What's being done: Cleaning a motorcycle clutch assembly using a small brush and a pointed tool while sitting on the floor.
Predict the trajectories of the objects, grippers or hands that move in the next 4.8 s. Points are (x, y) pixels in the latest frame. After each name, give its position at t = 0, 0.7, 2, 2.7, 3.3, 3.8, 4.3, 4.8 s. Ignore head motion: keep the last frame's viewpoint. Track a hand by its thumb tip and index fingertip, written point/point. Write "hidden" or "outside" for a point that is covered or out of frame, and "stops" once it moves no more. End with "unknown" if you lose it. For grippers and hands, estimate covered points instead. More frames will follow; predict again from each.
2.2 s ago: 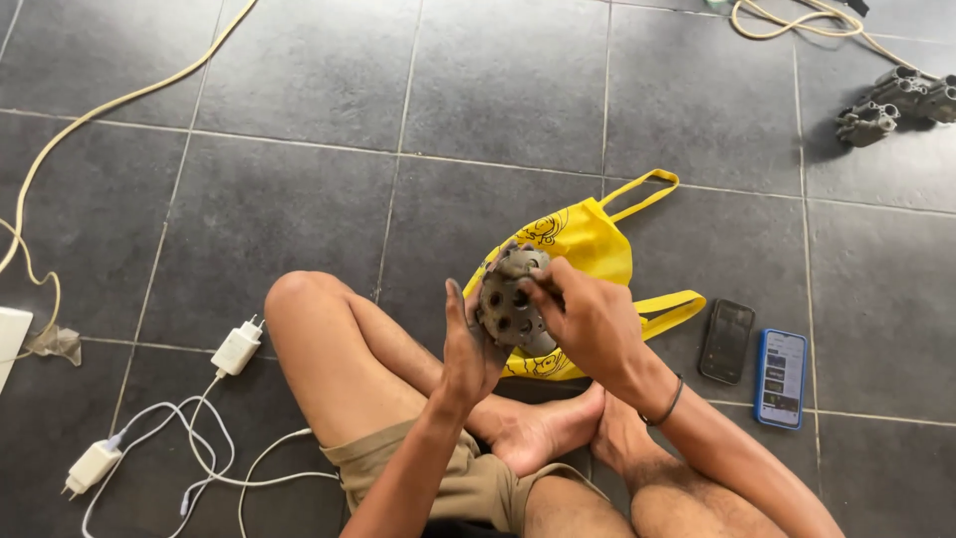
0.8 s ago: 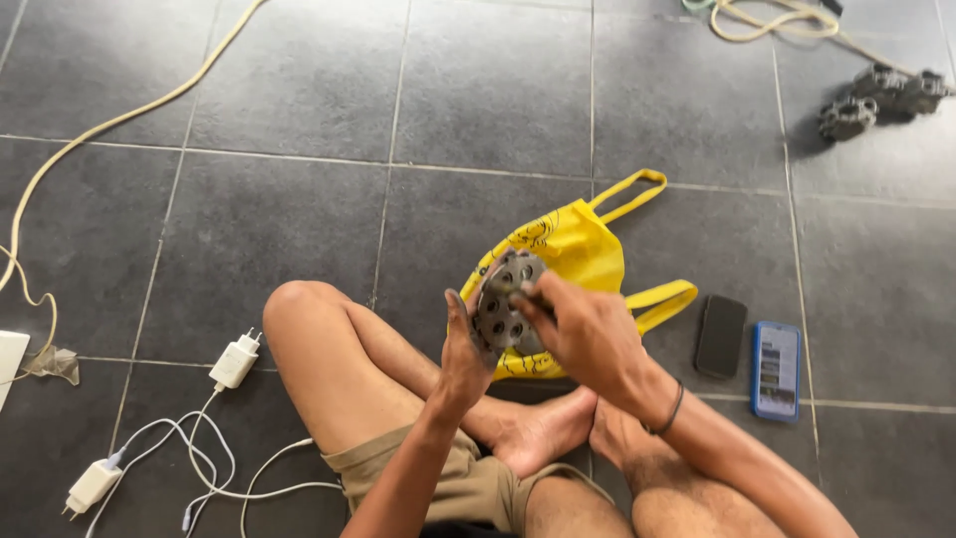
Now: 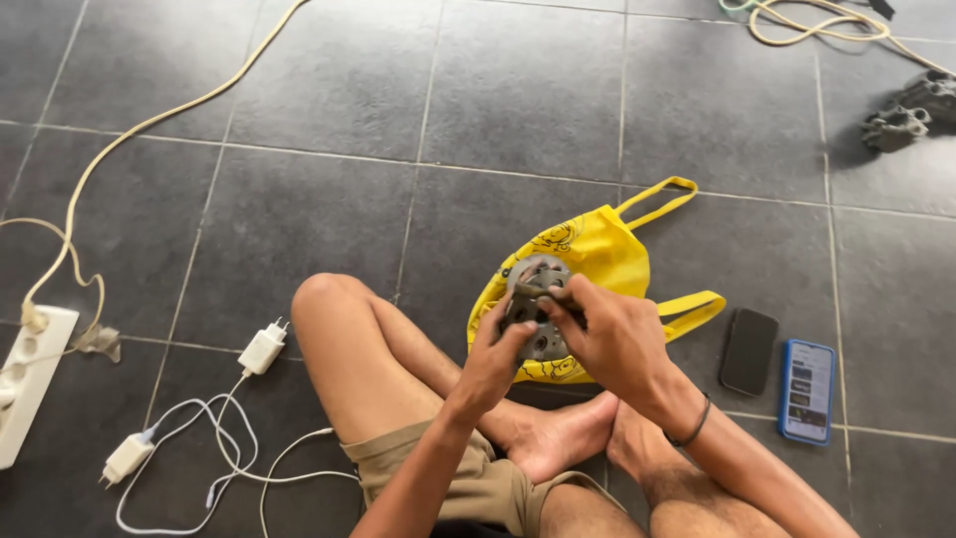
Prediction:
round metal clutch housing with holes: (538, 306) (516, 315) (538, 306) (531, 309) (515, 310) (420, 331) (414, 338) (365, 358)
small dark cleaning brush: (548, 294) (518, 300) (522, 296) (524, 288) (496, 291) (413, 311) (382, 331) (355, 333)
left hand: (536, 322)/(521, 286) (498, 306)/(504, 257) (520, 320)/(532, 285) (518, 319)/(522, 278) (503, 318)/(507, 279) (420, 334)/(427, 320) (412, 348)/(412, 317) (358, 364)/(349, 310)
right hand: (546, 303)/(567, 308) (509, 306)/(533, 317) (522, 302)/(541, 312) (519, 294)/(545, 302) (491, 296)/(510, 303) (422, 318)/(443, 309) (393, 343)/(421, 332) (364, 347)/(393, 329)

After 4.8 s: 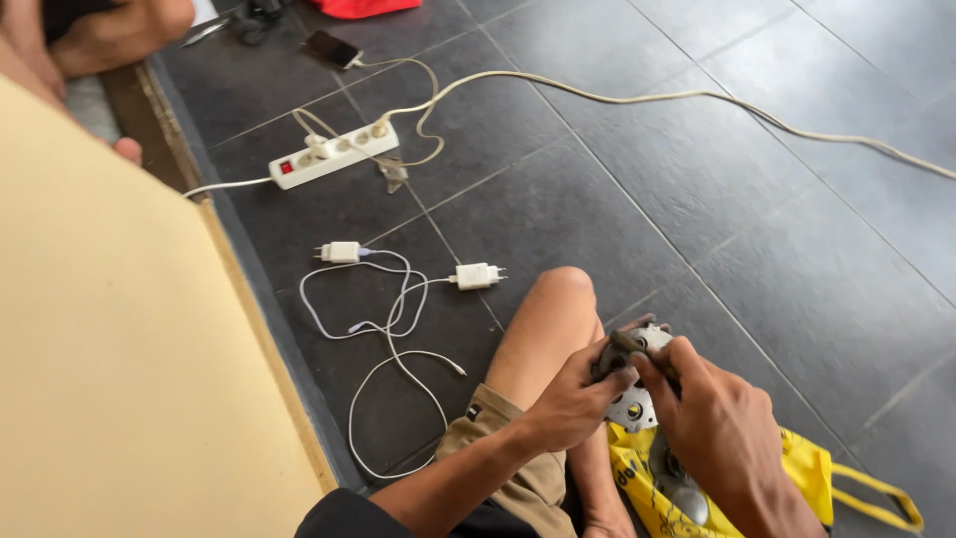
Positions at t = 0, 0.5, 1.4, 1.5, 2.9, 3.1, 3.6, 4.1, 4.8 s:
round metal clutch housing with holes: (633, 375) (630, 374) (645, 380) (644, 378) (633, 372) (632, 372) (643, 379) (641, 385) (713, 423)
small dark cleaning brush: (642, 353) (635, 360) (651, 353) (652, 351) (636, 350) (636, 348) (650, 352) (647, 364) (714, 414)
left hand: (633, 375)/(650, 333) (626, 374)/(639, 315) (642, 380)/(656, 333) (638, 376)/(651, 323) (632, 373)/(645, 331) (629, 369)/(643, 323) (641, 380)/(660, 335) (640, 385)/(646, 328) (710, 435)/(729, 369)
right hand: (643, 368)/(673, 378) (639, 375)/(670, 383) (662, 366)/(688, 374) (661, 365)/(687, 374) (646, 361)/(671, 368) (648, 363)/(671, 369) (661, 365)/(687, 375) (660, 373)/(686, 382) (722, 431)/(751, 449)

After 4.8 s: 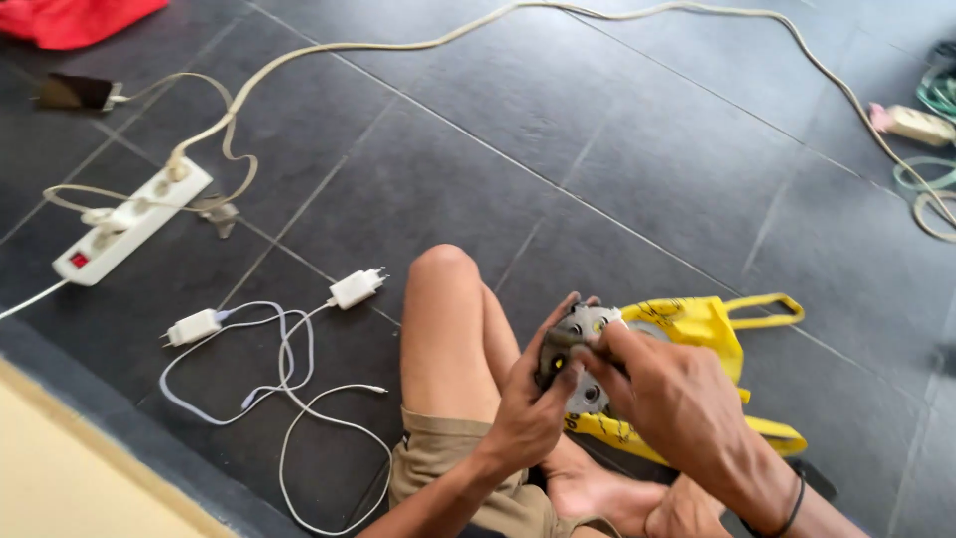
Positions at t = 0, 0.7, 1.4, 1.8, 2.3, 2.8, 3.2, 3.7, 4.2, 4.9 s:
round metal clutch housing with holes: (580, 357) (731, 415) (745, 449) (742, 447) (742, 451) (743, 449) (738, 449) (734, 441) (731, 437) (727, 438)
small dark cleaning brush: (580, 345) (747, 409) (764, 455) (754, 434) (804, 456) (788, 456) (796, 431) stops
left hand: (581, 370)/(576, 298) (726, 426)/(751, 354) (743, 460)/(763, 402) (739, 458)/(757, 400) (740, 463)/(755, 405) (741, 460)/(755, 401) (738, 459)/(753, 405) (730, 447)/(748, 395) (725, 439)/(742, 385) (720, 450)/(739, 393)
right hand: (590, 359)/(619, 365) (746, 429)/(771, 439) (750, 462)/(773, 467) (747, 450)/(777, 464) (775, 452)/(801, 464) (764, 456)/(787, 460) (785, 444)/(808, 458) (784, 429)/(801, 456) (781, 427)/(800, 454) (780, 441)/(805, 457)

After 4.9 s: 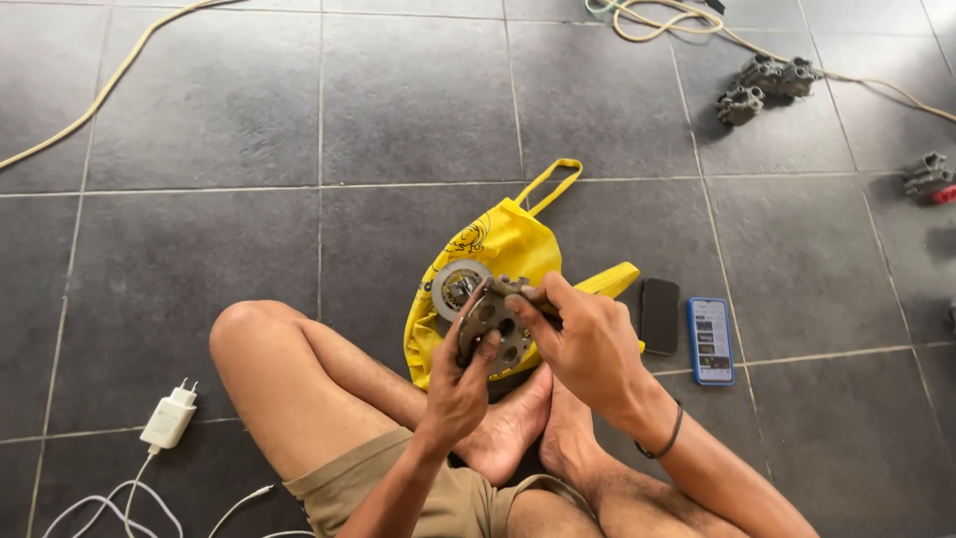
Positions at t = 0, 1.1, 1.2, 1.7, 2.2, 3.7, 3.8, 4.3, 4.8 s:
round metal clutch housing with holes: (497, 327) (504, 316) (506, 313) (516, 310) (528, 321) (523, 322) (525, 324) (529, 328) (518, 307)
small dark cleaning brush: (520, 293) (564, 285) (563, 287) (567, 290) (573, 286) (572, 287) (572, 289) (562, 291) (569, 281)
left hand: (499, 340)/(485, 287) (485, 326)/(486, 295) (484, 324)/(486, 291) (465, 309)/(499, 277) (481, 325)/(505, 277) (477, 316)/(516, 307) (478, 320)/(515, 308) (484, 307)/(527, 301) (476, 291)/(512, 278)
right hand: (516, 308)/(540, 307) (562, 301)/(571, 283) (560, 306)/(565, 288) (558, 308)/(563, 290) (563, 302)/(569, 285) (565, 306)/(559, 276) (566, 305)/(558, 277) (559, 312)/(551, 276) (574, 299)/(568, 272)

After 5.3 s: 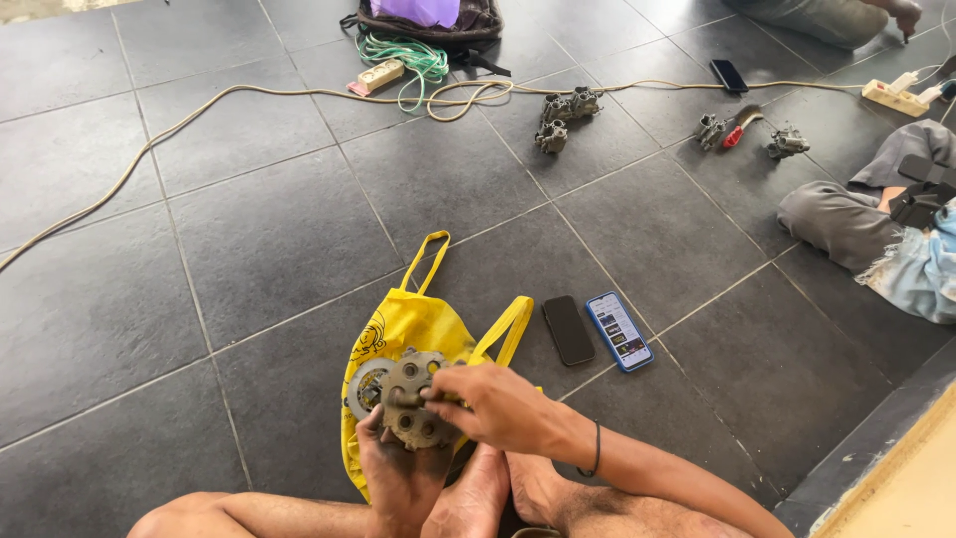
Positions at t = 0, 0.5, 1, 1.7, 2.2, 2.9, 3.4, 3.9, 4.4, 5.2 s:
round metal clutch housing with holes: (420, 399) (420, 398) (422, 405) (419, 392) (403, 401) (375, 407) (367, 398) (384, 394) (391, 386) (394, 402)
small dark cleaning brush: (415, 399) (413, 395) (421, 376) (420, 385) (408, 388) (365, 385) (367, 351) (406, 373) (418, 357) (424, 354)
left hand: (376, 411)/(416, 386) (375, 408)/(412, 385) (377, 413)/(416, 385) (365, 408)/(404, 374) (355, 416)/(397, 377) (326, 435)/(367, 387) (317, 432)/(356, 381) (323, 414)/(368, 367) (349, 410)/(385, 367) (302, 427)/(385, 384)
right hand: (438, 411)/(438, 402) (434, 408)/(436, 399) (435, 390)/(440, 382) (438, 418)/(437, 405) (430, 400)/(430, 389) (377, 400)/(378, 390) (389, 364)/(384, 352) (420, 386)/(416, 367) (420, 386)/(425, 351) (424, 383)/(405, 369)

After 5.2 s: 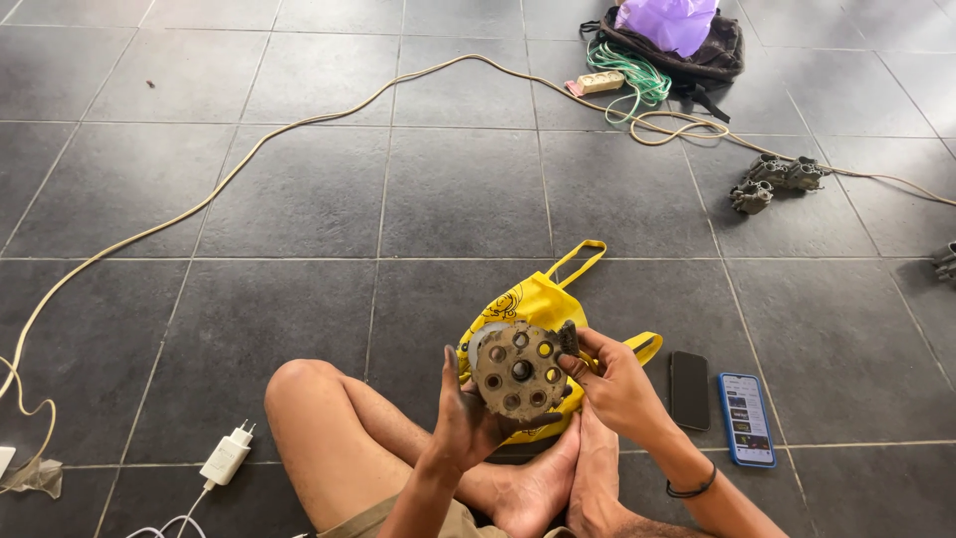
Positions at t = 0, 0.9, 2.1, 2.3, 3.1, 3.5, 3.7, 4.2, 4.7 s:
small dark cleaning brush: (569, 339) (562, 329) (531, 342) (553, 329) (532, 332) (516, 353) (515, 347) (530, 340) (519, 352)
left hand: (443, 351)/(516, 351) (485, 333)/(522, 328) (473, 348)/(506, 320) (476, 349)/(508, 318) (481, 358)/(503, 315) (481, 359)/(505, 315) (479, 359)/(507, 318) (486, 355)/(509, 315) (485, 356)/(510, 315)
right hand: (559, 364)/(545, 345) (568, 347)/(568, 333) (547, 367)/(546, 355) (563, 353)/(565, 330) (542, 362)/(542, 346) (538, 372)/(536, 355) (535, 378)/(529, 356) (539, 368)/(539, 356) (536, 380)/(532, 365)

